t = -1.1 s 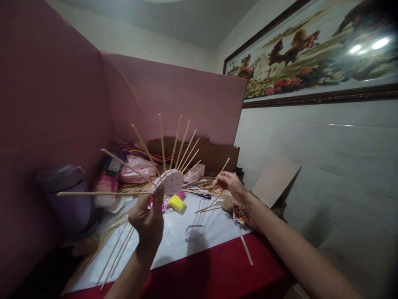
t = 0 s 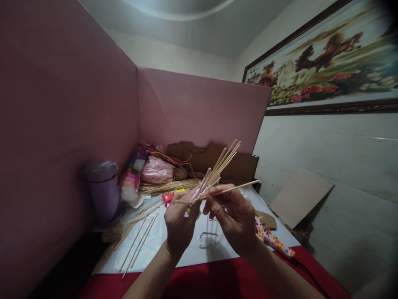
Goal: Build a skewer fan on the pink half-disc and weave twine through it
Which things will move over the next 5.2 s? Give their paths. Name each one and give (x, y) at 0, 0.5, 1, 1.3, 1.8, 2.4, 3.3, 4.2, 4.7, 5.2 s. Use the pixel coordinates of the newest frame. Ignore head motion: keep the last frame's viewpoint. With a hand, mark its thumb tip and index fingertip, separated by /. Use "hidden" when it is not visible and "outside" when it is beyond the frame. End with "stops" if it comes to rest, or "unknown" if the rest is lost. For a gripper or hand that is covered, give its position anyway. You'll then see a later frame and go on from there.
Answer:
single bamboo skewer: (230, 189) (229, 189) (233, 185) (241, 190) (235, 188) (238, 191) (237, 190) (241, 187) (242, 199) (251, 207)
right hand: (209, 200)/(209, 195) (208, 198)/(208, 197) (213, 194)/(213, 194) (216, 197)/(218, 194) (213, 196)/(216, 194) (213, 198)/(217, 197) (214, 197)/(217, 196) (220, 192)/(222, 193) (214, 205)/(216, 201) (221, 209)/(225, 203)

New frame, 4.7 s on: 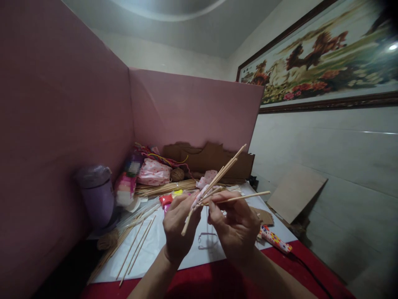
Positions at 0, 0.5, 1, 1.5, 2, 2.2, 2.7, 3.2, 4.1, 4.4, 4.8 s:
pink half-disc with skewer fan: (200, 199) (198, 198) (194, 193) (195, 190) (195, 191) (196, 191) (200, 188) (201, 189) (204, 191) (205, 191) (201, 194)
single bamboo skewer: (237, 199) (247, 207) (233, 238) (234, 223) (244, 221) (241, 220) (248, 205) (229, 248) (245, 229) (250, 217) (239, 213)
left hand: (198, 208)/(204, 197) (198, 206)/(203, 195) (192, 197)/(196, 197) (198, 196)/(203, 192) (198, 197)/(204, 188) (199, 196)/(206, 190) (200, 196)/(206, 188) (196, 197)/(199, 201) (199, 199)/(203, 192) (201, 199)/(208, 192) (196, 203)/(201, 193)
right hand: (210, 206)/(212, 202) (217, 210)/(221, 203) (207, 227)/(205, 221) (207, 218)/(206, 208) (214, 215)/(216, 206) (213, 215)/(213, 207) (218, 205)/(221, 197) (204, 223)/(202, 218) (216, 219)/(215, 213) (221, 210)/(221, 204) (212, 210)/(213, 205)

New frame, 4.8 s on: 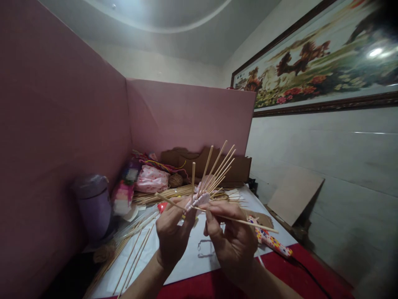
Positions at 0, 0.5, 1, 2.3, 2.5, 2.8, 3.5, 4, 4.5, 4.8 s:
pink half-disc with skewer fan: (198, 200) (191, 206) (193, 207) (194, 209) (193, 209) (193, 209) (191, 208) (193, 210) stops
single bamboo skewer: (235, 219) (225, 196) (224, 207) (225, 202) (229, 199) (230, 204) (247, 205) (239, 217) (242, 207) (240, 220)
left hand: (194, 210)/(198, 200) (189, 214)/(194, 205) (190, 215)/(196, 205) (192, 216)/(198, 204) (192, 216)/(198, 205) (191, 216)/(198, 205) (186, 213)/(191, 206) (190, 218)/(196, 205) stops
right hand: (209, 217)/(209, 212) (209, 196)/(212, 199) (202, 210)/(204, 209) (209, 202)/(212, 206) (214, 199)/(218, 201) (212, 203)/(215, 205) (224, 201)/(227, 200) (213, 216)/(212, 212) (217, 211)/(213, 206) (213, 221)/(210, 215)

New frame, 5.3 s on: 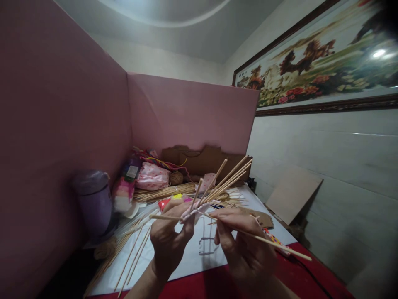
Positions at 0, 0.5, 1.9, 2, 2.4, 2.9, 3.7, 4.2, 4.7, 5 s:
pink half-disc with skewer fan: (195, 210) (187, 204) (169, 191) (161, 192) (179, 177) (200, 202) (201, 205) (204, 209) stops
single bamboo skewer: (254, 236) hidden hidden (206, 214) hidden hidden hidden hidden hidden hidden
left hand: (191, 216)/(198, 205) (176, 205)/(179, 199) (154, 190)/(155, 184) (149, 189)/(150, 185) (162, 177)/(162, 177) (190, 199)/(192, 204) (190, 203)/(195, 211) (195, 209)/(199, 219) (197, 211)/(198, 226) (196, 211)/(199, 225)

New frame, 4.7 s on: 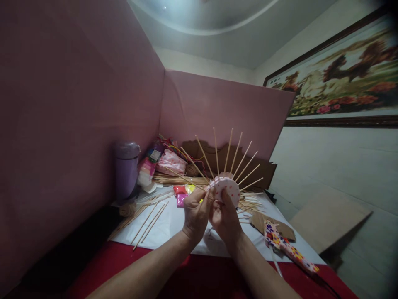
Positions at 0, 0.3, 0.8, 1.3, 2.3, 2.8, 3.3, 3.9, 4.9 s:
left hand: (213, 190)/(213, 205) (213, 191)/(213, 205) (212, 189)/(214, 201) (212, 187)/(216, 191) (209, 185)/(213, 191) (212, 188)/(213, 189) (210, 188)/(213, 193) stops

